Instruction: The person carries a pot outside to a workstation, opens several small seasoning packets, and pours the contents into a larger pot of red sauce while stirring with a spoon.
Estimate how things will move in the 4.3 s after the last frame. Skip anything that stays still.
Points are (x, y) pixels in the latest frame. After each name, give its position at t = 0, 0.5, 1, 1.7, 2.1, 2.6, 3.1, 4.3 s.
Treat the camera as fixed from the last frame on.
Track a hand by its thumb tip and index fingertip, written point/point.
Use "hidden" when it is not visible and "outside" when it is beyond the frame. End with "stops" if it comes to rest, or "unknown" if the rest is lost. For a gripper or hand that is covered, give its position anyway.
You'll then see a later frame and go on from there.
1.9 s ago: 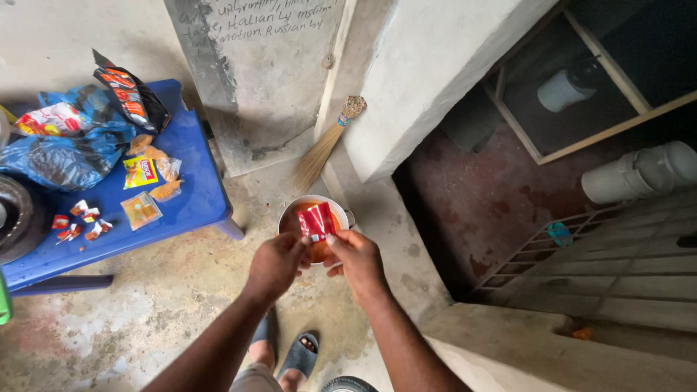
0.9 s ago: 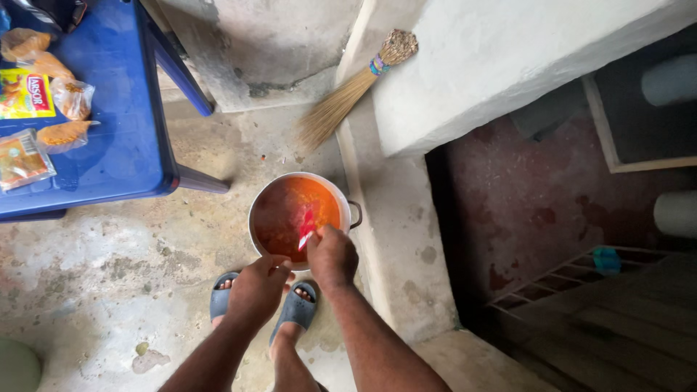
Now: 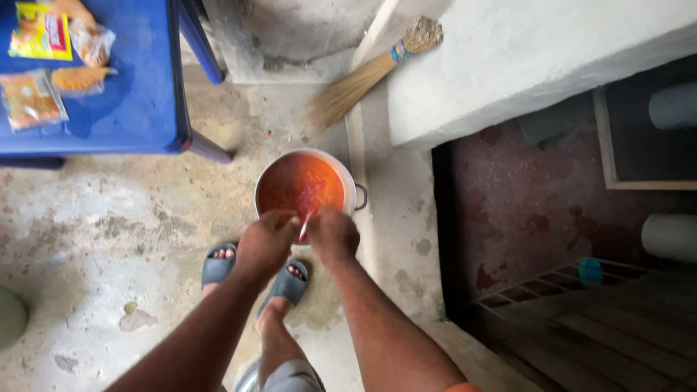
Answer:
red seasoning sachet: (307, 221) (311, 220) (206, 158) outside outside outside stops
orange spice sachet: (32, 99) (32, 99) (32, 99) hidden hidden hidden (29, 98) outside
left hand: (296, 221)/(292, 218) (276, 215)/(275, 212) (185, 198)/(183, 204) outside outside outside outside outside
right hand: (311, 222)/(314, 231) (317, 230)/(319, 232) (225, 171)/(226, 185) outside outside outside (27, 120)/(34, 73) outside/(32, 47)

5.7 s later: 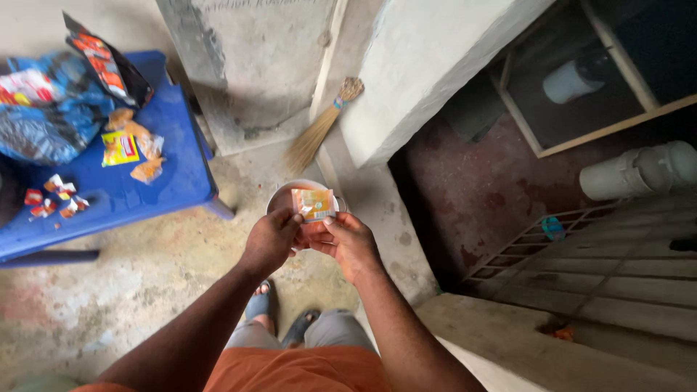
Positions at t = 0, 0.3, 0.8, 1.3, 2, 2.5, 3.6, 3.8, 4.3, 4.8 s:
orange spice sachet: (314, 205) (317, 212) (318, 219) (320, 223) (314, 227) (292, 210) (84, 189) (99, 190) (94, 181) (94, 181)
left hand: (299, 216)/(302, 225) (307, 230)/(308, 237) (315, 241)/(311, 242) (307, 224)/(305, 227) (303, 227)/(300, 228) (297, 210)/(296, 222) (57, 202)/(58, 195) (67, 216)/(66, 212) (61, 186)/(60, 183) (61, 186)/(64, 185)
right hand: (330, 219)/(324, 219) (328, 224)/(326, 226) (326, 216)/(328, 216) (323, 219)/(327, 221) (316, 223)/(323, 227) (302, 227)/(309, 225) (108, 197)/(117, 199) (114, 193)/(121, 195) (123, 160)/(126, 143) (120, 158)/(120, 151)

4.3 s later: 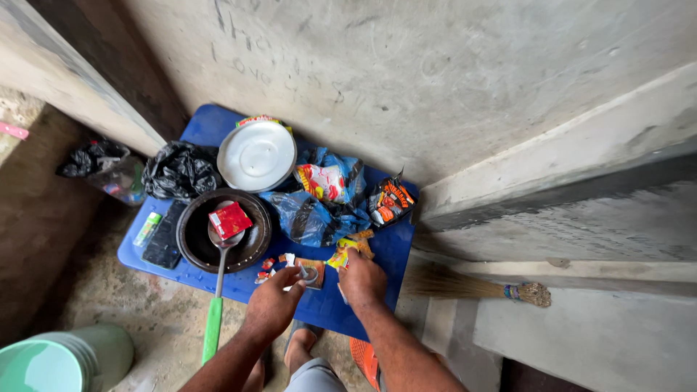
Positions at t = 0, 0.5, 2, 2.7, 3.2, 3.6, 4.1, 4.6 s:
yellow Larsor seasoning sachet: (342, 254) (342, 251) outside outside outside outside outside outside
left hand: (302, 284)/(296, 270) (303, 285)/(297, 273) outside outside outside outside outside outside
right hand: (342, 268)/(351, 252) (340, 263)/(342, 256) outside outside outside outside outside outside

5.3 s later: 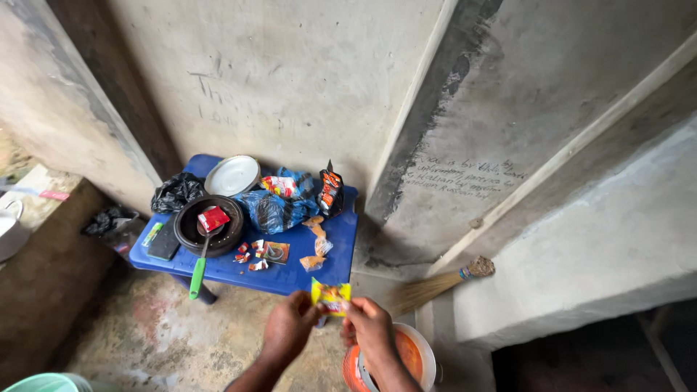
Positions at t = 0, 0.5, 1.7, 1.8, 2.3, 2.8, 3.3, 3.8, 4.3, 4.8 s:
yellow Larsor seasoning sachet: (331, 297) (286, 263) (278, 248) stops
round metal pot lid: (232, 176) (232, 176) (232, 176) (232, 176) (232, 176) (232, 176) (268, 157) (275, 170) (278, 175) (278, 175)
blue and black striped plastic bag: (272, 210) (272, 210) (283, 216) (282, 216) (284, 222) (288, 222) (284, 210) stops
left hand: (322, 308)/(312, 307) (239, 246)/(241, 247) (261, 214)/(262, 216) (255, 213)/(256, 218) (254, 205)/(255, 213) (278, 217)/(279, 222) (208, 198)/(213, 202) (197, 206)/(200, 200) (187, 210)/(190, 201) (187, 195)/(177, 191)
right hand: (345, 299)/(341, 304) (293, 269)/(291, 269) (272, 235)/(282, 233) (280, 214)/(291, 220) (305, 184)/(306, 181) (261, 157)/(266, 149) (290, 148)/(293, 145) (281, 149)/(287, 139) (213, 209)/(224, 202) (223, 204)/(232, 203)

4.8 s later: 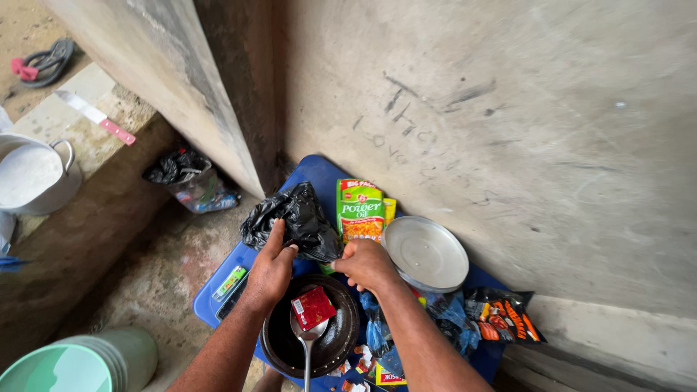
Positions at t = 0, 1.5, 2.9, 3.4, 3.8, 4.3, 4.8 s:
crumpled black plastic bag: (291, 223) (326, 223) stops
small green seasoning sachet: (328, 268) outside outside outside (16, 231) outside (94, 198)
left hand: (292, 247)/(277, 221) outside outside outside outside/(25, 216) outside/(13, 149) (101, 159)/(97, 196)
right hand: (334, 267)/(346, 267) outside outside outside outside/(18, 229) outside (210, 235)/(218, 253)

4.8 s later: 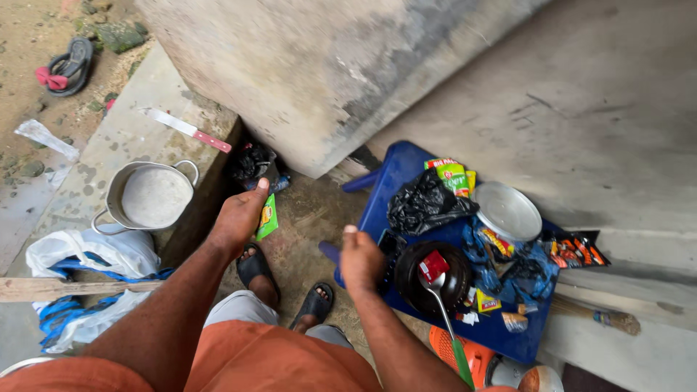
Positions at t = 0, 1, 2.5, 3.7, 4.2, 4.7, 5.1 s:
small green seasoning sachet: (266, 218) (331, 255) (380, 234) (376, 236) (382, 235) (366, 232) (360, 229)
left hand: (264, 184)/(265, 215) (319, 224)/(330, 249) (384, 203)/(381, 224) (380, 205)/(376, 224) (386, 206)/(377, 227) (366, 203)/(359, 223) (360, 200)/(353, 221)
right hand: (349, 230)/(350, 241) (390, 283)/(397, 272) (399, 258)/(426, 233) (397, 257)/(424, 233) (398, 258)/(422, 234) (397, 256)/(426, 230) (397, 268)/(426, 246)

